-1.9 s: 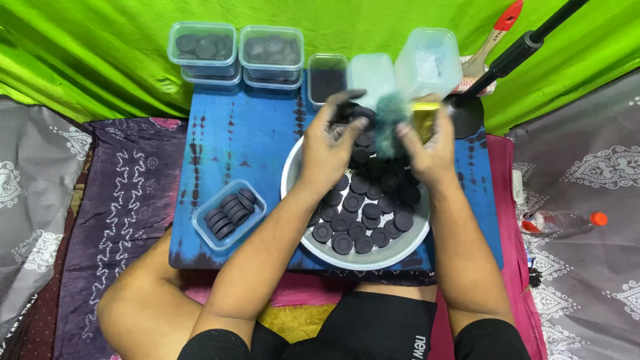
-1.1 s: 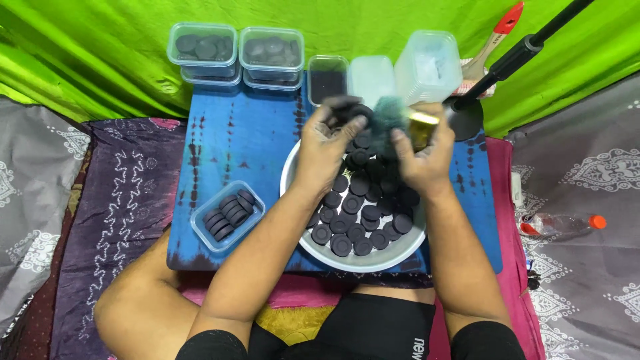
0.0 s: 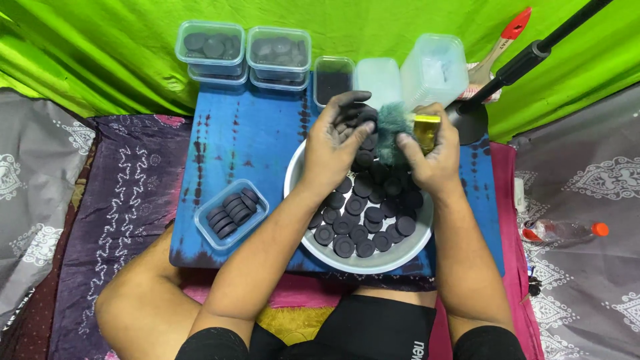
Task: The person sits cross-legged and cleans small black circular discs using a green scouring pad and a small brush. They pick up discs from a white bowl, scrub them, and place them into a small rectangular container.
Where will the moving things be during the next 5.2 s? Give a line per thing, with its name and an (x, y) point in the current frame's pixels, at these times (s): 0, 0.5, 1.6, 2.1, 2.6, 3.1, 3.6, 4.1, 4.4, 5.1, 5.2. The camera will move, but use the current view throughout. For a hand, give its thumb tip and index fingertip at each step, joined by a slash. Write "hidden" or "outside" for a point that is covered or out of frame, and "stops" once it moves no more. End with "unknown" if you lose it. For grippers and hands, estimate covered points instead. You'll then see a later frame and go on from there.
green scrubber with gold base: (407, 130) (434, 118) (390, 235) (330, 304) (329, 300) (338, 289) (346, 289) (330, 300) (337, 291) (338, 290) (325, 302)
small bunch of black discs: (360, 117) (371, 126) (327, 233) (274, 297) (275, 297) (280, 303) (290, 301) (284, 295) (287, 298) (287, 305) (275, 299)
left hand: (377, 123)/(366, 94) (388, 131)/(383, 107) (349, 236)/(347, 214) (296, 300)/(280, 285) (289, 301)/(279, 285) (299, 310)/(300, 290) (311, 316)/(308, 286) (300, 305)/(301, 282) (301, 307)/(301, 281) (300, 311)/(303, 285) (291, 301)/(298, 279)
right hand: (402, 134)/(414, 126) (426, 122)/(437, 113) (385, 243)/(396, 229) (323, 311)/(336, 295) (322, 308)/(334, 292) (331, 295)/(342, 282) (340, 294)/(350, 283) (324, 307)/(338, 289) (328, 301)/(342, 286) (330, 299)/(342, 285) (320, 314)/(333, 293)

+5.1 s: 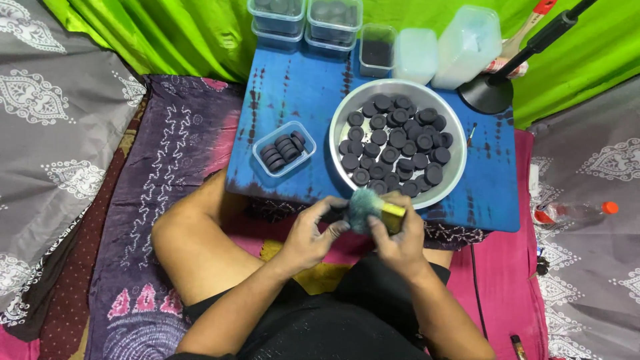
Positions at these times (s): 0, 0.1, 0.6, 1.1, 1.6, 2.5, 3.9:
green scrubber with gold base: (376, 212) (363, 223) (390, 219) (371, 237) (404, 197) (385, 211) (334, 177)
small bunch of black discs: (335, 214) (327, 206) (342, 219) (338, 214) (340, 218) (336, 222) (324, 193)
left hand: (348, 217)/(349, 202) (342, 206)/(346, 193) (364, 231)/(365, 211) (351, 217)/(356, 202) (355, 223)/(358, 204) (356, 230)/(356, 209) (322, 190)/(333, 184)
right hand: (368, 219)/(380, 209) (358, 232)/(370, 216) (384, 226)/(398, 213) (361, 241)/(372, 232) (395, 203)/(411, 195) (380, 219)/(397, 204) (345, 182)/(350, 169)

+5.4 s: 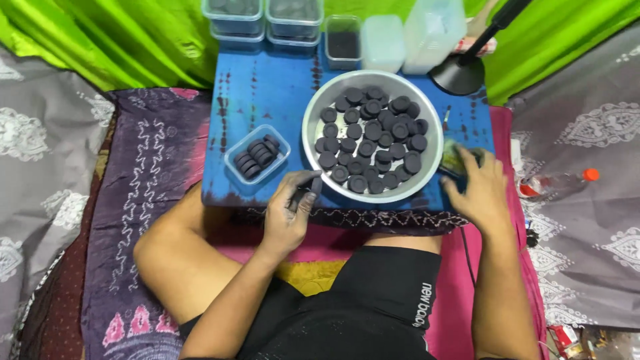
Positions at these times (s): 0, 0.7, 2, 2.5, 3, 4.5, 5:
green scrubber with gold base: (455, 160) (454, 168) (454, 168) (454, 168) (454, 168) (410, 177) (376, 198)
small bunch of black discs: (305, 191) (310, 182) (314, 178) (313, 177) (312, 176) (367, 189) (347, 192)
paintbrush with red-tipped wooden handle: hidden (484, 29) (482, 223) (514, 100) (469, 33) (478, 32) (478, 32)
left hand: (313, 192)/(318, 175) (319, 185)/(316, 169) (322, 182)/(317, 167) (321, 181)/(317, 168) (321, 180)/(316, 165) (386, 195)/(384, 171) (361, 191)/(370, 174)
right hand: (443, 181)/(458, 145) (494, 42)/(504, 19) (462, 224)/(424, 216) (494, 121)/(495, 105) (460, 53)/(464, 48) (407, 175)/(416, 160) (372, 203)/(381, 187)

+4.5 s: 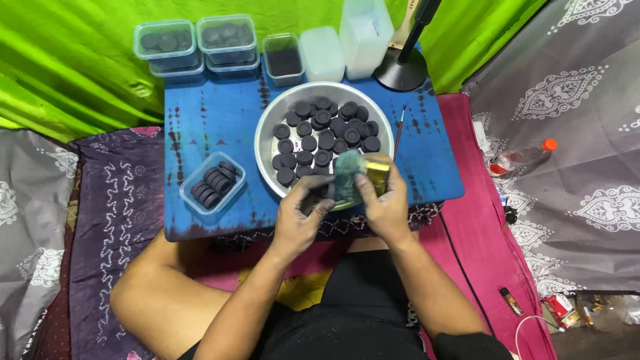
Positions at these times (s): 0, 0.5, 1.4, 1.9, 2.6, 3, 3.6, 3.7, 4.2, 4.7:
green scrubber with gold base: (361, 176) (332, 202) (335, 197) (313, 216) (325, 211) (319, 231) (303, 189) (295, 185) (324, 179) (332, 180)
small bunch of black discs: (318, 196) (298, 202) (295, 220) (270, 222) (280, 231) (279, 224) (263, 202) (256, 195) (284, 194) (290, 177)
left hand: (336, 199)/(332, 176) (310, 199)/(317, 181) (317, 228)/(306, 203) (290, 229)/(279, 206) (300, 242)/(287, 224) (297, 231)/(286, 222) (280, 203)/(270, 196) (274, 195)/(261, 190) (302, 200)/(288, 194) (309, 182)/(299, 177)
right hand: (356, 176)/(362, 160) (327, 208)/(334, 191) (324, 203)/(336, 185) (302, 222)/(312, 205) (315, 216)/(328, 201) (312, 235)/(323, 217) (296, 192)/(306, 176) (289, 191)/(298, 174) (318, 179)/(327, 164) (322, 184)/(334, 167)

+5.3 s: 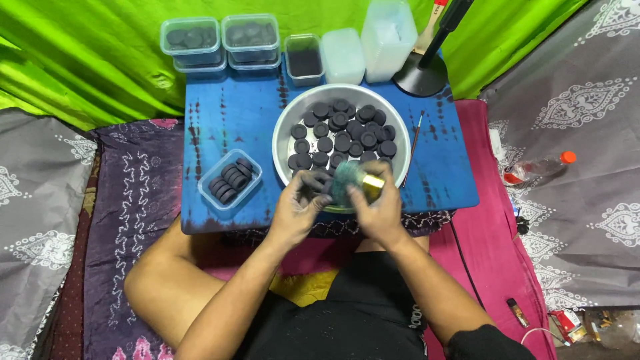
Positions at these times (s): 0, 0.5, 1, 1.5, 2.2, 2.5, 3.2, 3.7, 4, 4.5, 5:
green scrubber with gold base: (357, 184) (358, 199) (356, 213) (376, 200) (355, 199) (350, 201) (362, 179) (342, 193) (342, 201) (356, 196) (340, 165)
small bunch of black discs: (314, 188) (320, 188) (321, 197) (330, 203) (324, 183) (318, 186) (314, 180) (304, 193) (304, 191) (312, 203) (298, 191)
left hand: (333, 196)/(322, 188) (337, 191)/(327, 186) (341, 198)/(331, 193) (351, 212)/(339, 202) (342, 189)/(339, 166) (338, 195)/(337, 172) (322, 180)/(321, 160) (322, 192)/(315, 158) (322, 195)/(316, 169) (332, 211)/(326, 187) (304, 195)/(304, 173)
right hand: (349, 186)/(362, 170) (347, 203)/(363, 189) (344, 217)/(360, 204) (359, 203)/(378, 190) (343, 204)/(359, 191) (348, 200)/(361, 188) (356, 184)/(369, 165) (334, 199)/(349, 183) (334, 206)/(347, 192) (350, 200)/(362, 188) (347, 175)/(339, 156)

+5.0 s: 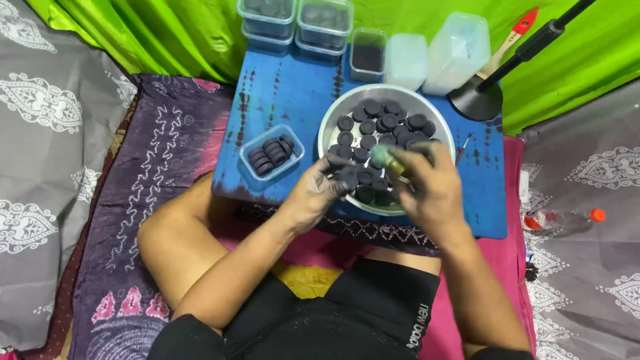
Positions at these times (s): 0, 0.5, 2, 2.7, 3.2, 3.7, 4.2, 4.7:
green scrubber with gold base: (390, 162) (360, 150) (367, 185) (379, 172) (386, 173) (367, 190) (398, 182) (388, 187)
small bunch of black discs: (343, 177) (329, 165) (329, 187) (334, 176) (337, 178) (333, 168) (347, 187) (347, 180)
left hand: (350, 182)/(352, 161) (332, 165)/(337, 156) (340, 193)/(338, 173) (352, 188)/(346, 163) (354, 190)/(350, 166) (350, 173)/(347, 151) (365, 198)/(364, 174) (359, 187)/(362, 168)
right hand: (393, 173)/(393, 152) (382, 155)/(370, 146) (359, 189)/(367, 181) (371, 172)/(383, 160) (378, 177)/(395, 164) (359, 195)/(370, 181) (390, 183)/(402, 172) (380, 191)/(396, 180)

